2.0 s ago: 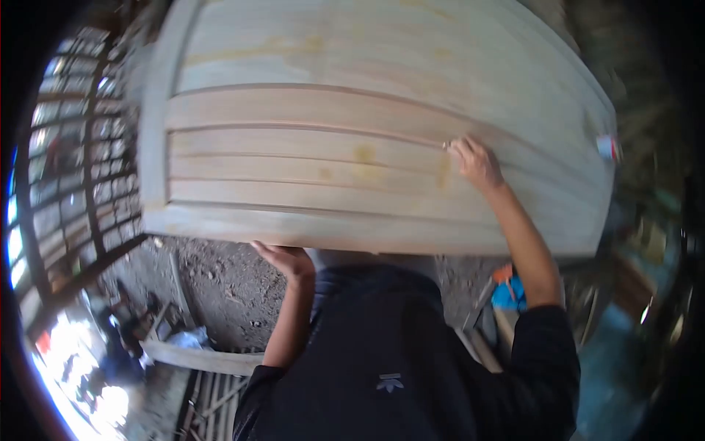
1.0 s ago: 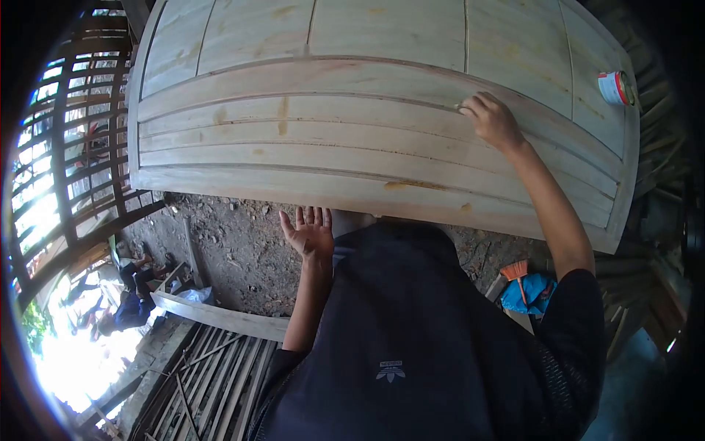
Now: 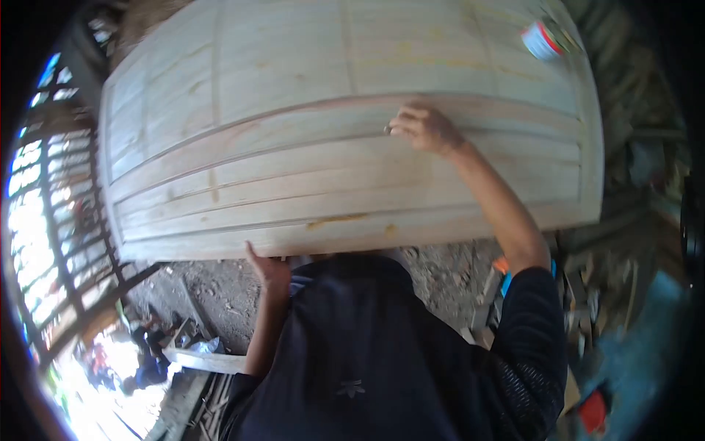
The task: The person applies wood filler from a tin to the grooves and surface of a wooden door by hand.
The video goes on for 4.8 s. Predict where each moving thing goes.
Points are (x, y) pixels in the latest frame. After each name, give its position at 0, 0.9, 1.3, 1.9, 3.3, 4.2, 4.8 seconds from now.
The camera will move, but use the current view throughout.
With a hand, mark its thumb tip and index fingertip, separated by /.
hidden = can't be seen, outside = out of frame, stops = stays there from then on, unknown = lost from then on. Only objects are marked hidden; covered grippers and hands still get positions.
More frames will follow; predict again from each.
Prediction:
small folded piece of sandpaper: (389, 129) (343, 142) (485, 137) (429, 134) (465, 130) (440, 129) (190, 170)
left hand: (246, 241)/(267, 229) (259, 229)/(285, 219) (251, 239)/(269, 229) (300, 229)/(310, 233) (251, 238)/(273, 223) (250, 244)/(265, 225) (255, 281)/(277, 266)
right hand: (402, 132)/(400, 128) (345, 139)/(344, 133) (479, 131)/(477, 125) (429, 134)/(426, 128) (461, 131)/(458, 124) (440, 128)/(436, 123) (188, 171)/(191, 166)

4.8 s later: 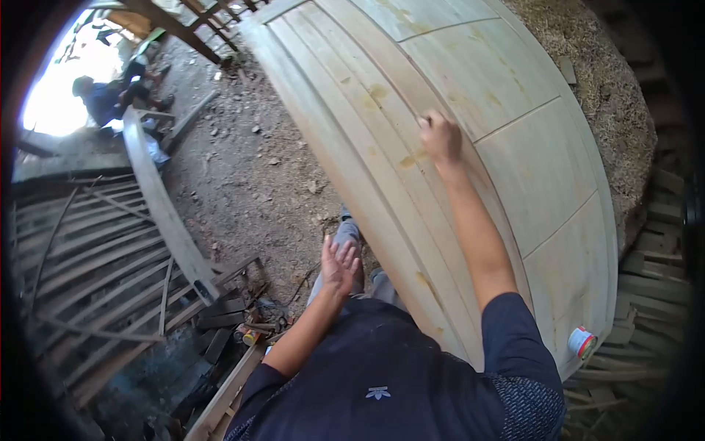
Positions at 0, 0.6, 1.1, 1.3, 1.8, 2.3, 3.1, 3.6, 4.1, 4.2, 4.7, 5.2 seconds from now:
small folded piece of sandpaper: (423, 120) (389, 75) (368, 51) (328, 12) outside (318, 7) outside (325, 10) outside (344, 0) outside (319, 6)
left hand: (327, 235)/(338, 240) (301, 120)/(307, 123) (308, 116)/(291, 117) (287, 92)/(275, 97) (272, 59)/(259, 68) stops
right hand: (422, 120)/(426, 121) (395, 81)/(396, 79) (368, 51)/(374, 52) (327, 11)/(333, 11) outside (315, 4)/(319, 5) (314, 1)/(318, 1) (321, 6)/(327, 7) outside outside/(345, 0) (316, 1)/outside (317, 3)/(320, 3)

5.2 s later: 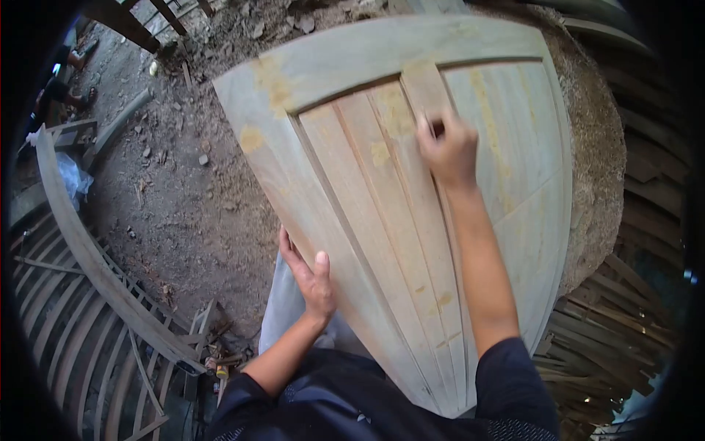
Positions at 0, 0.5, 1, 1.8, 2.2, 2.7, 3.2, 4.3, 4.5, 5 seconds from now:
small folded piece of sandpaper: (424, 119) (462, 262) (441, 170) (426, 109) (405, 80) (439, 156) (461, 252) (469, 312) stops
left hand: (323, 252)/(282, 225) (321, 268)/(288, 240) (349, 288)/(316, 264) (351, 289)/(316, 263) (352, 289)/(316, 264) (351, 288)/(316, 264) (348, 314)/(329, 285) (344, 372)/(336, 346) (303, 353)/(299, 330) (320, 323)/(313, 304)
right hand: (421, 109)/(428, 113) (460, 265)/(466, 272) (440, 172)/(448, 175) (422, 103)/(429, 108) (415, 91)/(422, 95) (437, 159)/(444, 164) (465, 267)/(468, 268) (469, 316)/(471, 313) (470, 318)/(473, 314) (471, 319)/(474, 319)

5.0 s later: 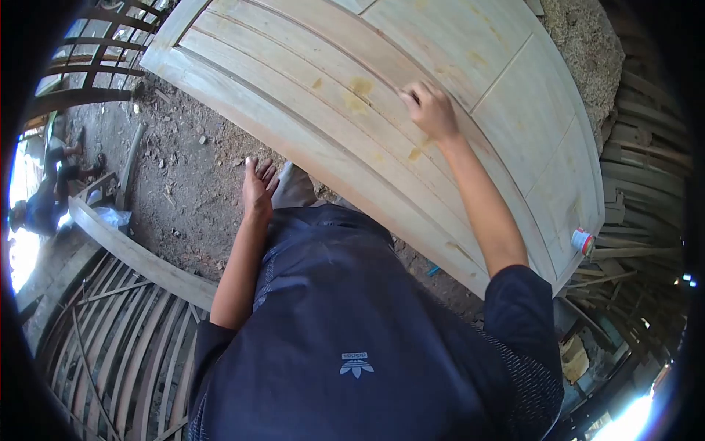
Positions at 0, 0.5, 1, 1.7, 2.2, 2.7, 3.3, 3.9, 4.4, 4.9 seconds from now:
small folded piece of sandpaper: (402, 93) (419, 104) (400, 90) (337, 40) (357, 52) (501, 203) (514, 221) (524, 237) (518, 230) (489, 187)
left hand: (247, 159)/(257, 158) (264, 126)/(281, 131) (268, 125)/(281, 131) (263, 141)/(285, 139) (265, 144)/(292, 145) (298, 149)/(309, 147) (329, 168)/(339, 163) (339, 174)/(349, 170) (339, 178)/(349, 173) (338, 183)/(343, 181)
right hand: (410, 98)/(417, 99) (418, 103)/(426, 104) (403, 93)/(407, 93) (339, 43)/(343, 40) (363, 61)/(361, 58) (497, 203)/(500, 202) (512, 221)/(514, 220) (523, 241)/(526, 241) (517, 231)/(519, 229) (492, 194)/(494, 190)

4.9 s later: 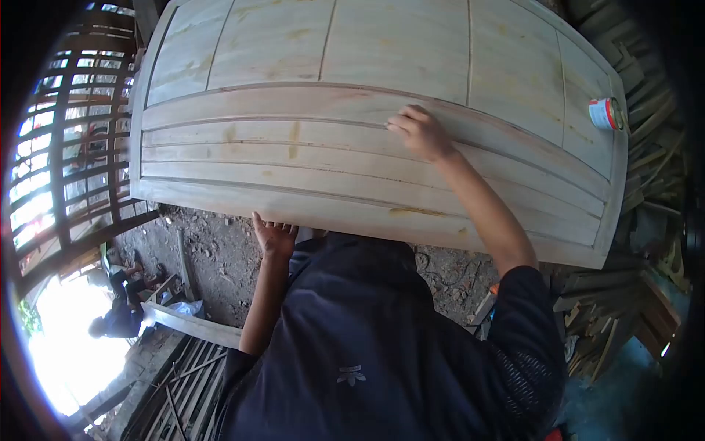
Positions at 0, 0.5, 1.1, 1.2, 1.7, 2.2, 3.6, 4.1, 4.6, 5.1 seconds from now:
small folded piece of sandpaper: (390, 125) (288, 115) (196, 121) (209, 118) (150, 129) (135, 133) (142, 134) (147, 131) (189, 124) (242, 118)
left hand: (252, 211)/(276, 205) (227, 232)/(250, 222) (177, 219)/(198, 212) (167, 211)/(187, 203) (159, 212)/(180, 205) (140, 198)/(156, 191) (135, 191)/(153, 184) (135, 191)/(153, 185) (137, 197)/(153, 185) (151, 196)/(172, 186)
right hand: (400, 130)/(399, 124) (291, 114)/(295, 112) (198, 119)/(201, 117) (210, 118)/(211, 116) (152, 126)/(154, 125) (136, 132)/(139, 129) (145, 135)/(143, 133) (148, 132)/(147, 131) (192, 126)/(188, 121) (247, 125)/(243, 118)

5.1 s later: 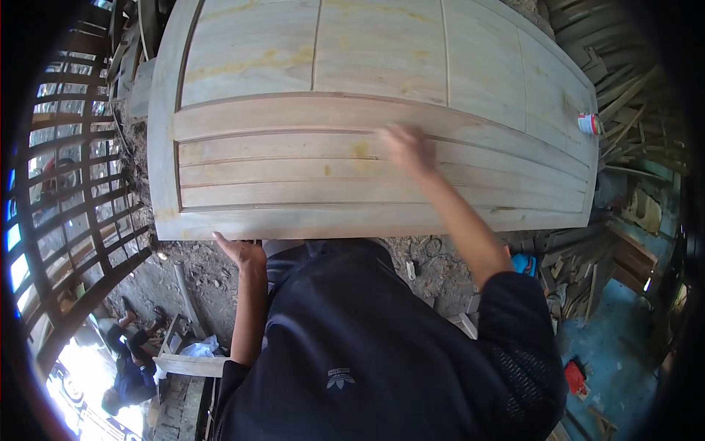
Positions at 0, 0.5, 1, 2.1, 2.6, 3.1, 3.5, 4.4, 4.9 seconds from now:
small folded piece of sandpaper: (382, 133) (424, 138) (475, 145) (371, 134) (346, 131) (427, 136) (310, 131) (215, 140) (210, 142)
left hand: (211, 234)/(231, 216) (235, 229)/(254, 211) (242, 227)/(259, 208) (247, 229)/(266, 209) (244, 227)/(264, 207) (244, 225)/(262, 204) (227, 245)/(251, 228) (180, 263)/(201, 245) (172, 250)/(193, 234)
right hand: (391, 142)/(385, 133) (434, 145)/(426, 138) (475, 155)/(470, 146) (395, 143)/(386, 135) (367, 140)/(358, 132) (450, 145)/(441, 138) (318, 133)/(314, 129) (207, 139)/(206, 138) (205, 141)/(201, 138)

